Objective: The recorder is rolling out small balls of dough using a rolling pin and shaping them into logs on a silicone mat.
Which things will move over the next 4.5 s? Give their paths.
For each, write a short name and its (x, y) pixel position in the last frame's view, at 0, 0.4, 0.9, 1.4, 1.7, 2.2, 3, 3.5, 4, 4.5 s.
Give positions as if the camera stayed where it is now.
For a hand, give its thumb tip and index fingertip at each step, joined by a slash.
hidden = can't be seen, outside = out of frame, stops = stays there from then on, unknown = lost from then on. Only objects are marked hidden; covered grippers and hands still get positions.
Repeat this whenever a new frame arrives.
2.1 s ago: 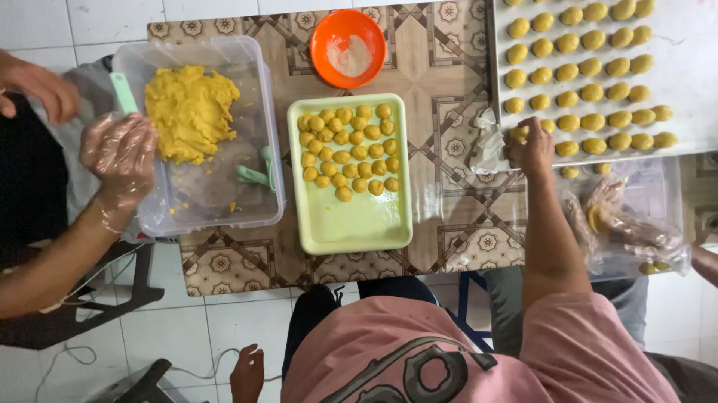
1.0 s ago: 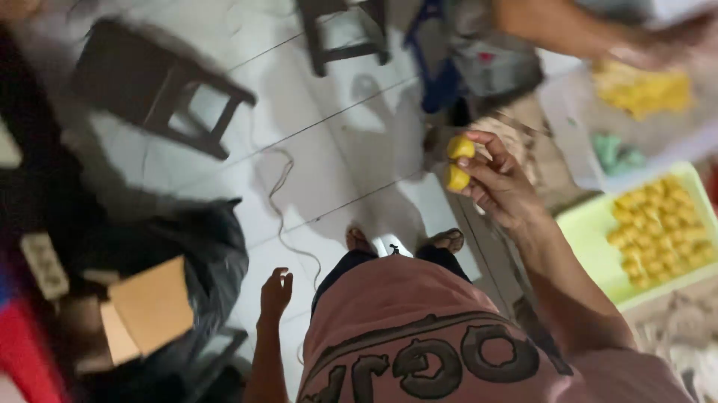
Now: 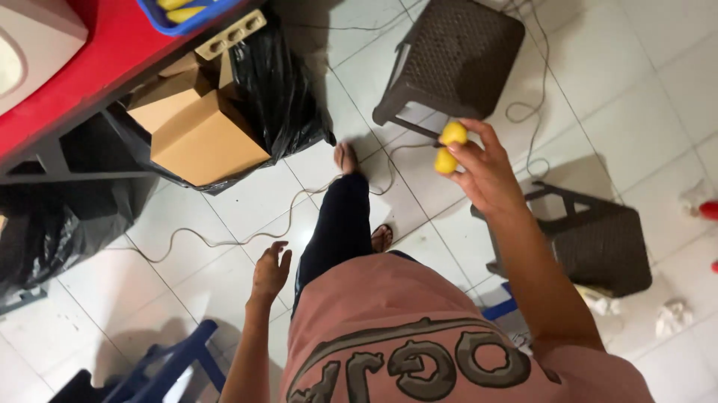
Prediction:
yellow dough piece: (447, 161) outside outside outside outside outside outside outside outside outside
yellow dough ball: (453, 135) outside outside outside outside outside stops
left hand: (289, 253)/(286, 244) (283, 133)/(281, 122) outside outside outside outside outside outside outside outside
right hand: (450, 143)/(460, 119) outside outside outside outside outside outside outside outside outside

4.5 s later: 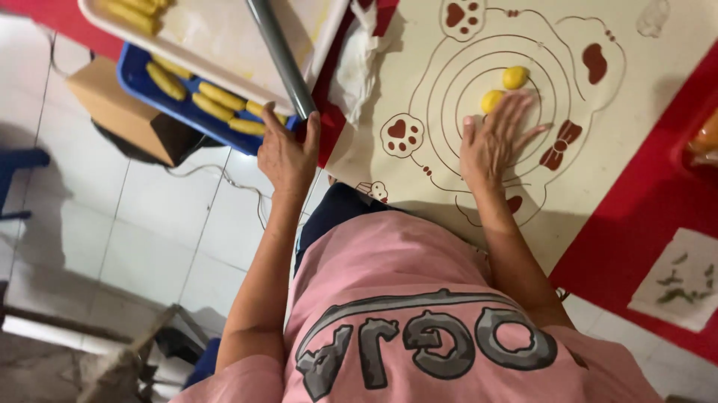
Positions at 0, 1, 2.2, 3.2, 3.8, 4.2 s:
gray rolling pin: (273, 31) (267, 15) (400, 65) (446, 87) (496, 149) (500, 168)
left hand: (317, 115)/(272, 106) (305, 82)/(284, 93) (385, 149)/(362, 146) (389, 156)/(373, 146) (480, 118)/(463, 93) (500, 88)/(517, 71)
right hand: (470, 114)/(512, 91) (510, 82)/(541, 54) (475, 102)/(520, 101) (473, 113)/(510, 89) (525, 160)/(529, 141) (525, 190)/(538, 170)

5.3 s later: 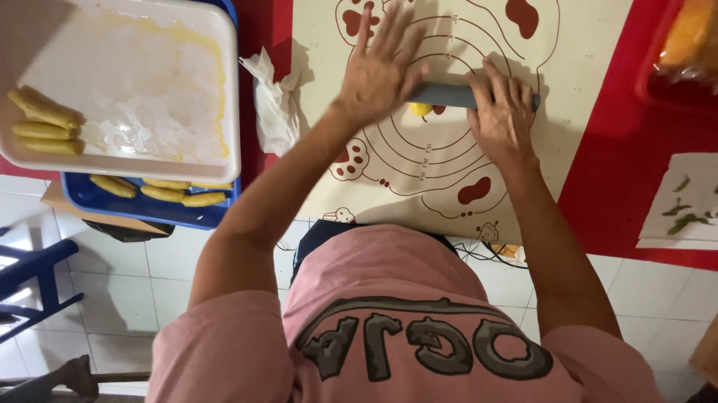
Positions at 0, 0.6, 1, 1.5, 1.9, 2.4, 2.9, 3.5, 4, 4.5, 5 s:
gray rolling pin: (444, 95) (438, 116) (435, 132) (445, 106) (449, 85) (449, 87) (441, 113) (431, 138) (443, 110) (436, 140) (441, 125)
left hand: (429, 68)/(422, 17) (414, 130)/(409, 83) (403, 151)/(410, 112) (420, 112)/(420, 63) (426, 74)/(417, 28) (421, 70)/(413, 33) (411, 117)/(412, 76) (396, 164)/(404, 129) (423, 110)/(423, 65) (408, 172)/(414, 133) (405, 152)/(417, 117)
right hand: (473, 103)/(472, 72) (463, 131)/(466, 97) (465, 138)/(460, 120) (460, 113)/(468, 76) (463, 82)/(472, 45) (467, 96)/(460, 70) (449, 141)/(454, 106) (449, 148)/(457, 123) (454, 129)/(469, 88) (451, 163)/(449, 145) (462, 134)/(454, 114)

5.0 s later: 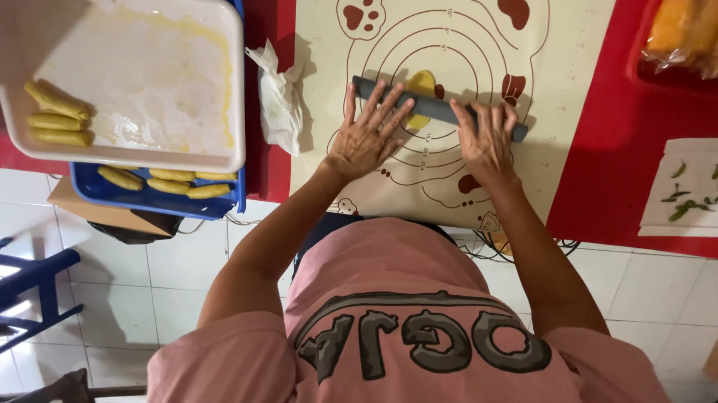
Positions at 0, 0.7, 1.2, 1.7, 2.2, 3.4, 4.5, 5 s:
gray rolling pin: (439, 110) (453, 59) (449, 72) (445, 100) (440, 110) (439, 108) (437, 123) (447, 96)
left hand: (405, 138)/(415, 102) (428, 56)/(418, 11) (428, 58)/(421, 17) (414, 113)/(414, 72) (411, 119)/(407, 74) (389, 142)/(402, 95) (389, 157)/(405, 122) (419, 115)/(422, 72)
right hand: (459, 120)/(451, 98) (464, 60)/(471, 21) (464, 84)/(465, 56) (456, 125)/(462, 88) (449, 126)/(462, 88) (457, 135)/(452, 104) (453, 127)/(442, 105) (451, 99)/(458, 62)

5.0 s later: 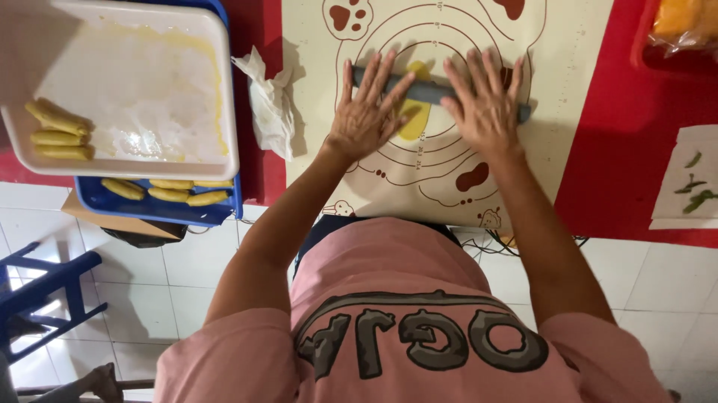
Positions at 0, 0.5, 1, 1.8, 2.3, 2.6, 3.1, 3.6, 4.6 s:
gray rolling pin: (439, 94) (446, 75) (446, 50) (441, 71) (450, 38) (446, 45) (431, 99) (425, 107) (413, 154)
left hand: (410, 115)/(412, 71) (410, 101)/(413, 61) (411, 51)/(405, 4) (417, 59)/(403, 7) (421, 48)/(416, 2) (420, 34)/outside (403, 126)/(400, 80) (404, 111)/(393, 63) (392, 167)/(390, 131)
right hand: (442, 96)/(448, 58) (435, 109)/(444, 71) (457, 61)/(448, 32) (444, 54)/(460, 17) (445, 51)/(453, 6) (448, 56)/(443, 26) (449, 124)/(441, 90) (433, 107)/(443, 70) (429, 170)/(431, 143)

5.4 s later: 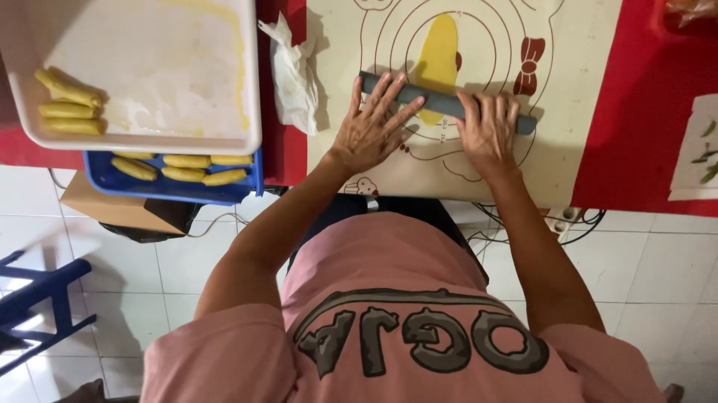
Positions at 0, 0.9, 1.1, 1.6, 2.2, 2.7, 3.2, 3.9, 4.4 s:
yellow dough piece: (435, 68) (435, 68) (435, 68) (435, 68) (435, 68) (439, 65) (439, 56) stops
gray rolling pin: (447, 104) (462, 45) (465, 16) outside (541, 72) stops
left hand: (412, 132)/(421, 98) (429, 70)/(431, 32) (442, 20)/outside (428, 64)/(430, 19) (424, 117)/(434, 101) (422, 110)/(429, 99) (431, 105)/(429, 97) (425, 92)/(423, 86) (426, 90)/(423, 83)
right hand: (456, 112)/(463, 90) (464, 79)/(469, 48) (472, 27)/outside (531, 30)/outside (456, 109)/(461, 98) (441, 118)/(436, 112) (447, 94)/(450, 90) (444, 88)/(445, 70) (443, 80)/(443, 71)

